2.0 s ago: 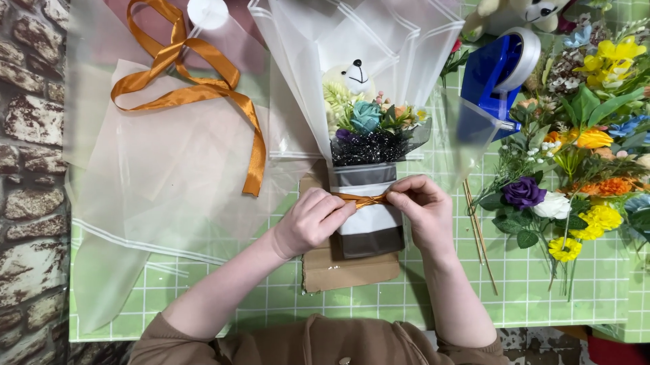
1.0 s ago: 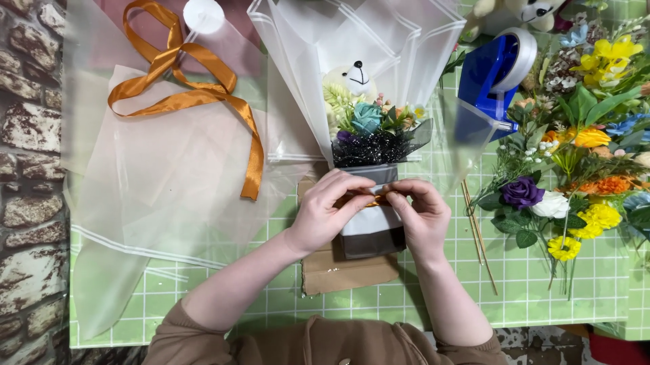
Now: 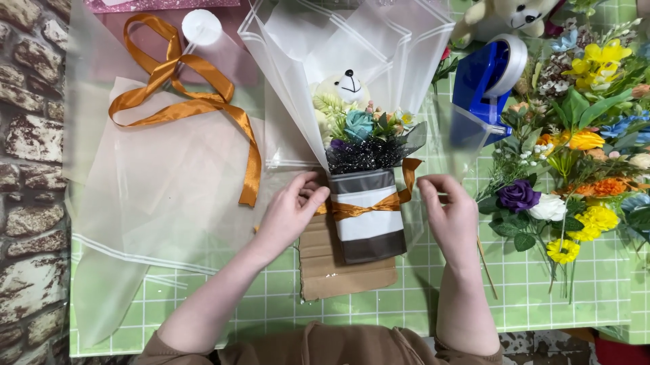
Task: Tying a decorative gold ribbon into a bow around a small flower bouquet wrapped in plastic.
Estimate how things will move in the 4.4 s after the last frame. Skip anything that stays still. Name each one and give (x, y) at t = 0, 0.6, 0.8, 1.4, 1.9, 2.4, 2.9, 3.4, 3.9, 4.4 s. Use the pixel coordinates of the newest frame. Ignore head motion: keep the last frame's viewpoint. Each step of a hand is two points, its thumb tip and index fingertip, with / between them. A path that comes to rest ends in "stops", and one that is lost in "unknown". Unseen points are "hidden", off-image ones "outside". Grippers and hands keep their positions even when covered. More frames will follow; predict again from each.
wrapped flower bouquet with teddy bear: (357, 129) (352, 112) (347, 107) (343, 112) (340, 115) (335, 116) (327, 117) (322, 118) (338, 114) (335, 113)
gold satin ribbon: (366, 208) (369, 197) (365, 192) (361, 195) (358, 196) (342, 197) (331, 200) (328, 203) (350, 195) (349, 193)
left hand: (329, 189)/(318, 177) (341, 177)/(336, 168) (337, 173)/(328, 165) (342, 175)/(325, 162) (337, 210)/(306, 182) (311, 189)/(315, 199) (285, 206)/(283, 207) (287, 214)/(274, 172) (327, 204)/(316, 189) (320, 197)/(314, 201)
right hand: (421, 182)/(418, 180) (399, 198)/(386, 188) (416, 201)/(415, 208) (391, 227)/(387, 208) (383, 192)/(377, 188) (378, 191)/(375, 181) (391, 184)/(379, 183) (360, 208)/(358, 189) (381, 190)/(381, 180) (404, 175)/(396, 173)

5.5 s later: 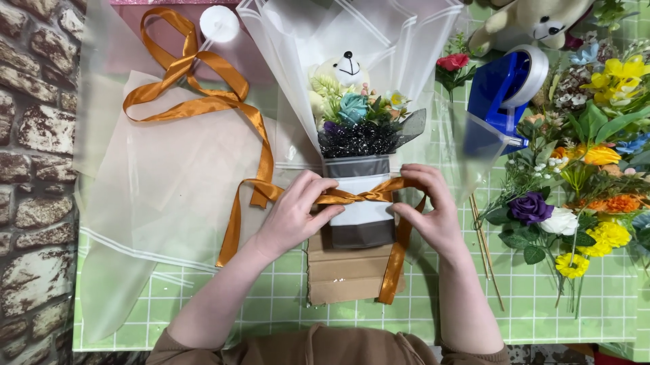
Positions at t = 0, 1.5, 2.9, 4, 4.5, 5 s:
left hand: (342, 205)/(338, 186) (335, 203)/(332, 209) (333, 207)/(326, 214) (331, 208)/(325, 216) (333, 210)/(324, 213) (340, 210)/(331, 218)
right hand: (393, 198)/(405, 169) (417, 178)/(413, 176) (419, 176)/(414, 175) (420, 176)/(415, 178) (425, 181)/(419, 188) (425, 191)/(424, 204)

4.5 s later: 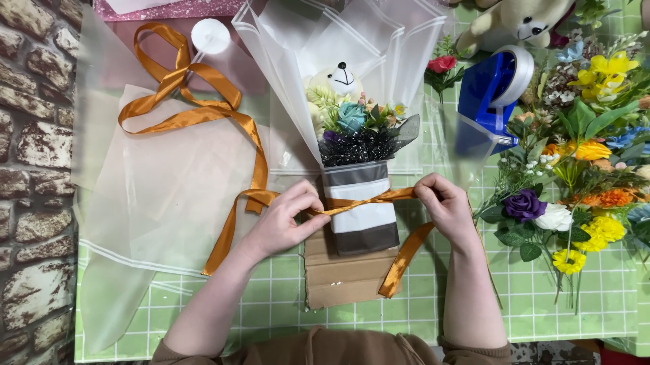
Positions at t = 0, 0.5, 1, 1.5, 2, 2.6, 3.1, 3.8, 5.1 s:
gold satin ribbon: (362, 202) (365, 203) (370, 202) (374, 192) (368, 199) (369, 188) (372, 187) (367, 182) (363, 194)
left hand: (327, 215)/(318, 218) (333, 215)/(325, 223) (352, 204)/(360, 203) (353, 198)/(368, 187) (350, 193)/(353, 197) (360, 183)/(365, 162) (364, 183)/(373, 174) (376, 195)/(379, 171) (365, 180)/(373, 184)
right hand: (417, 184)/(412, 191) (418, 193)/(417, 207) (412, 199)/(399, 195) (399, 194)/(384, 183) (396, 190)/(383, 184) (390, 194)/(378, 188) (374, 201)/(376, 183) (376, 189)/(373, 181) (372, 195)/(376, 196)

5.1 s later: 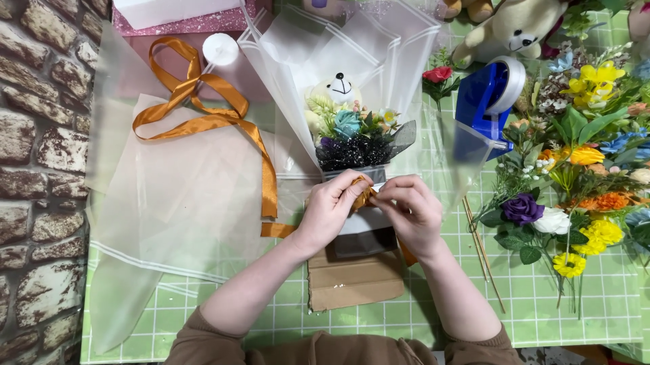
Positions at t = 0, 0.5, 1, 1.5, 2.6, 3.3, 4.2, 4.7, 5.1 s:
wrapped flower bouquet with teddy bear: (347, 130) (347, 130) (357, 128) (354, 128) (358, 128) stops
gold satin ribbon: (365, 193) (364, 188) (380, 194) stops
left hand: (366, 180)/(373, 183) (369, 188)/(374, 183) (374, 203)/(381, 199) (365, 206)/(378, 199) (351, 266)/(358, 266) (344, 193)/(348, 187) (351, 205)/(352, 200) (347, 205)/(342, 208) (339, 204)/(332, 209)
right hand: (373, 194)/(376, 195) (371, 196)/(368, 193) (376, 192)/(372, 190) (386, 189)/(383, 190) (406, 183)/(401, 176) (411, 183)/(414, 181) (412, 181)/(413, 176) (432, 176)/(430, 175) (428, 177)/(426, 177)

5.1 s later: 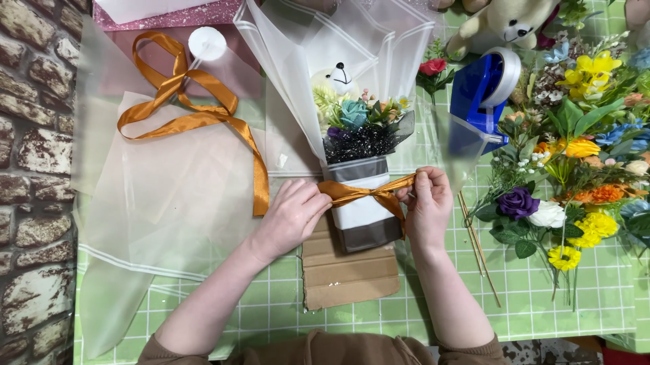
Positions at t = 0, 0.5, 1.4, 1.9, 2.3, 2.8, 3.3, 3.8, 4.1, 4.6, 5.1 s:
left hand: (332, 203)/(325, 208) (327, 203)/(321, 207) (325, 279)/(336, 276) (337, 220)/(340, 209) (330, 178)/(330, 182) (333, 182)/(333, 177) (328, 174)/(331, 185) (337, 206)/(333, 205) (324, 185)/(317, 200) (318, 201)/(310, 180) (328, 205)/(310, 163)
right hand: (422, 173)/(421, 173) (418, 173)/(415, 173) (394, 251)/(392, 237) (378, 203)/(374, 187) (375, 201)/(374, 185) (361, 201)/(364, 185) (385, 222)/(372, 224) (380, 199)/(373, 165) (384, 205)/(390, 203) (390, 190)/(394, 192) (388, 191)/(382, 157)

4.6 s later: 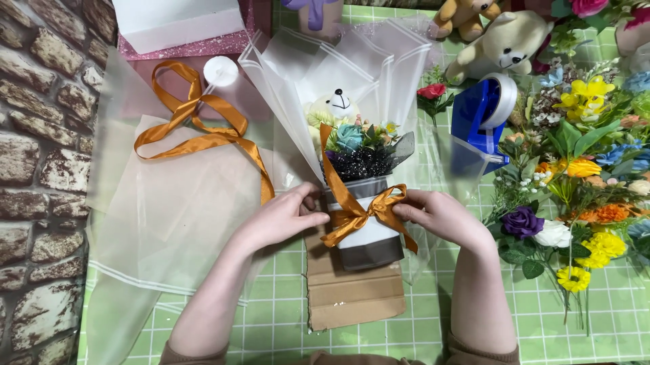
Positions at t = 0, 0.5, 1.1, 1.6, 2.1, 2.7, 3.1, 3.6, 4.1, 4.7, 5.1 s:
gold satin ribbon: (368, 213) (365, 213) (363, 213) (365, 213) (363, 210) (362, 208) (368, 204) (377, 202) (383, 201) (379, 205) (382, 208)
left hand: (324, 218)/(316, 198) (333, 222)/(316, 181) (332, 222)/(318, 185) (332, 224)/(319, 185) (333, 216)/(320, 186) (332, 203)/(329, 189) (358, 252)/(359, 256) (382, 208)/(382, 192) (384, 201)/(379, 198) stops
right hand: (394, 208)/(398, 209) (392, 208)/(386, 176) (390, 212)/(383, 177) (389, 209)/(383, 178) (386, 205)/(380, 180) (403, 183)/(394, 180) (401, 189)/(400, 186) (400, 195)/(403, 186) (396, 199)/(405, 191) (394, 202)/(401, 193) (399, 195)/(397, 192)

